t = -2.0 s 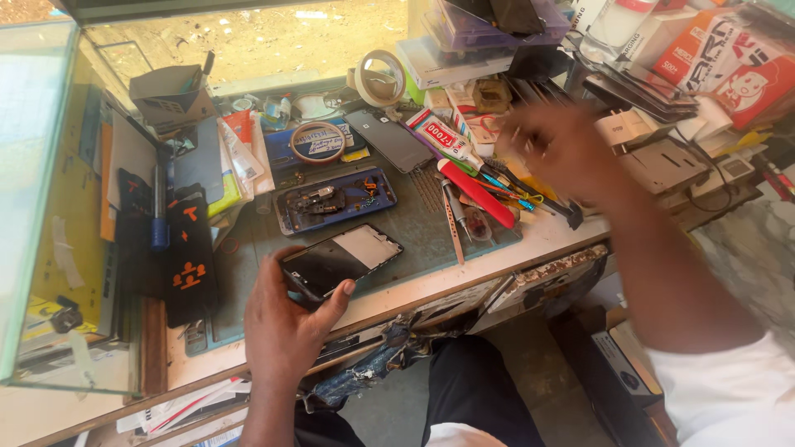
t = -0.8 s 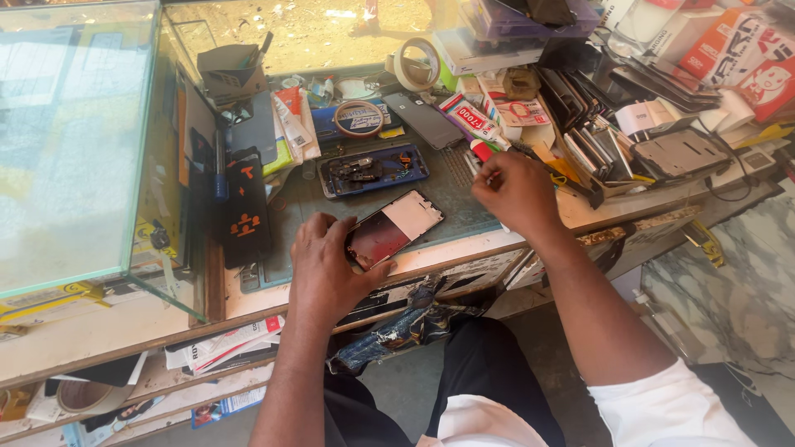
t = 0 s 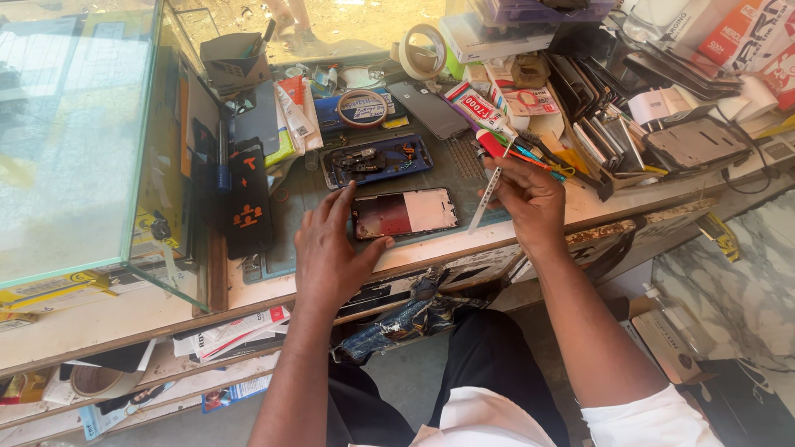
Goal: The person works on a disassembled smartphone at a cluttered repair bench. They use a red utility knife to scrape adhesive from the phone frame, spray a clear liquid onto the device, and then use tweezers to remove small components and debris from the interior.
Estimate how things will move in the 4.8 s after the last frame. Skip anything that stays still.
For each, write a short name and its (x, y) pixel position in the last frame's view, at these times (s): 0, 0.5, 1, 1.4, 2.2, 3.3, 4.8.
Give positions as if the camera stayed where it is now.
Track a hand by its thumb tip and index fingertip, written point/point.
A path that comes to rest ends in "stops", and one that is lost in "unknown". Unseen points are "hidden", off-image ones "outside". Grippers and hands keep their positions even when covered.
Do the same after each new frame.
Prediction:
black phone frame with battery and circuit board: (404, 214) (404, 214) (404, 214) (404, 214) (405, 214) (402, 197) (409, 204)
metal tweezers: (487, 197) (514, 204) (498, 216) (495, 213) (496, 212) (498, 214) (506, 216)
left hand: (387, 242)/(348, 179) (350, 213)/(342, 201) (328, 224)/(339, 215) (333, 224)/(338, 216) (341, 231)/(346, 218) (349, 235)/(346, 203) (352, 231)/(347, 208)
right hand: (497, 181)/(497, 160) (487, 188)/(484, 182) (469, 201)/(469, 195) (466, 196)/(463, 193) (464, 192)/(461, 190) (467, 209)/(470, 199) (473, 211)/(478, 200)

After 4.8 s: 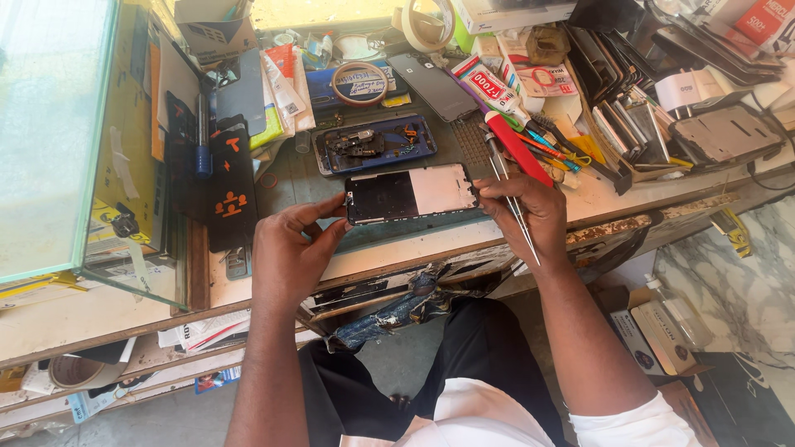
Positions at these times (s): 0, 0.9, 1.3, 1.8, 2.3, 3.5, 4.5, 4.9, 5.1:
metal tweezers: (514, 209) (507, 202) (506, 207) (507, 204) (516, 205) (500, 213) stops
left hand: (348, 221)/(342, 195) (354, 199)/(341, 206) (353, 210)/(344, 206) (353, 213)/(344, 203) (352, 214)/(343, 204) (352, 218)/(344, 212) (356, 222)/(346, 197) stops
right hand: (478, 201)/(485, 189) (473, 186)/(475, 173) (472, 188)/(474, 169) (471, 186)/(471, 166) (476, 179)/(468, 164) (467, 192)/(469, 165) stops

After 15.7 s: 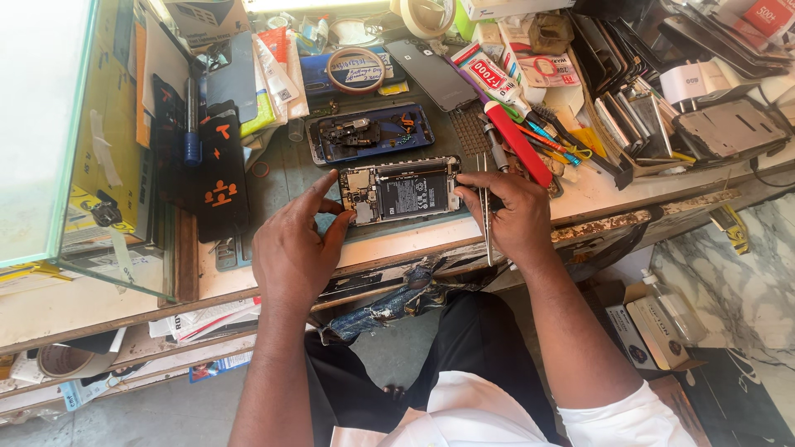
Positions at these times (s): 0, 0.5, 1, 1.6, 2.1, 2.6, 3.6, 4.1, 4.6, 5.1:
metal tweezers: (486, 212) (491, 213) (505, 206) (520, 209) (510, 208) (503, 211) (529, 198) (513, 191) (501, 195) (504, 196)
left hand: (349, 216)/(334, 173) (349, 216)/(333, 171) (350, 218)/(335, 174) (352, 224)/(338, 210) (343, 214)/(337, 206) (363, 222)/(343, 202) (380, 229)/(326, 171) (383, 230)/(331, 183) (376, 219)/(336, 165) (407, 216)/(362, 164)
right hand: (457, 192)/(464, 175) (462, 189)/(464, 175) (464, 187)/(471, 152) (471, 194)/(479, 174) (470, 196)/(478, 185) (469, 195)/(467, 187) (499, 170)/(492, 158) (481, 176)/(482, 159) (475, 184)/(474, 172) (476, 187)/(476, 176)

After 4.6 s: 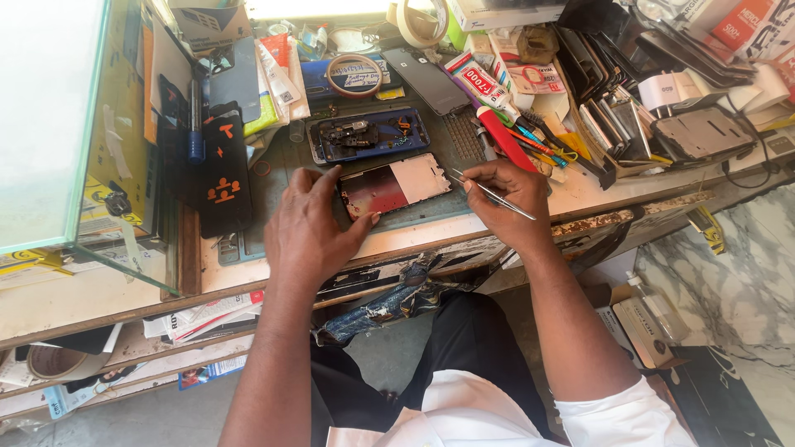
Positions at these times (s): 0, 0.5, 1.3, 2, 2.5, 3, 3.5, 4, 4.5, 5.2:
black phone frame with battery and circuit board: (394, 186) (395, 187) (395, 186) (396, 186) (395, 185) (391, 187) (387, 187) (376, 198) stops
metal tweezers: (493, 196) (495, 197) (477, 179) (480, 167) (470, 164) (448, 175) (440, 177) (400, 166) (399, 174) (397, 174)
left hand: (373, 218)/(334, 166) (404, 215)/(360, 165) (407, 218)/(364, 167) (409, 219)/(364, 166) (402, 220)/(364, 164) (389, 224)/(350, 144) (387, 220)/(349, 135) (390, 247)/(352, 204) (382, 240)/(355, 216) (374, 234)/(354, 219)
right hand: (468, 185)/(467, 174) (469, 188)/(469, 178) (452, 170)/(456, 161) (452, 160)/(454, 154) (440, 159)/(442, 153) (427, 159)/(433, 154) (404, 166)/(407, 157) (368, 174)/(371, 165) (366, 185)/(369, 180) (361, 184)/(368, 179)

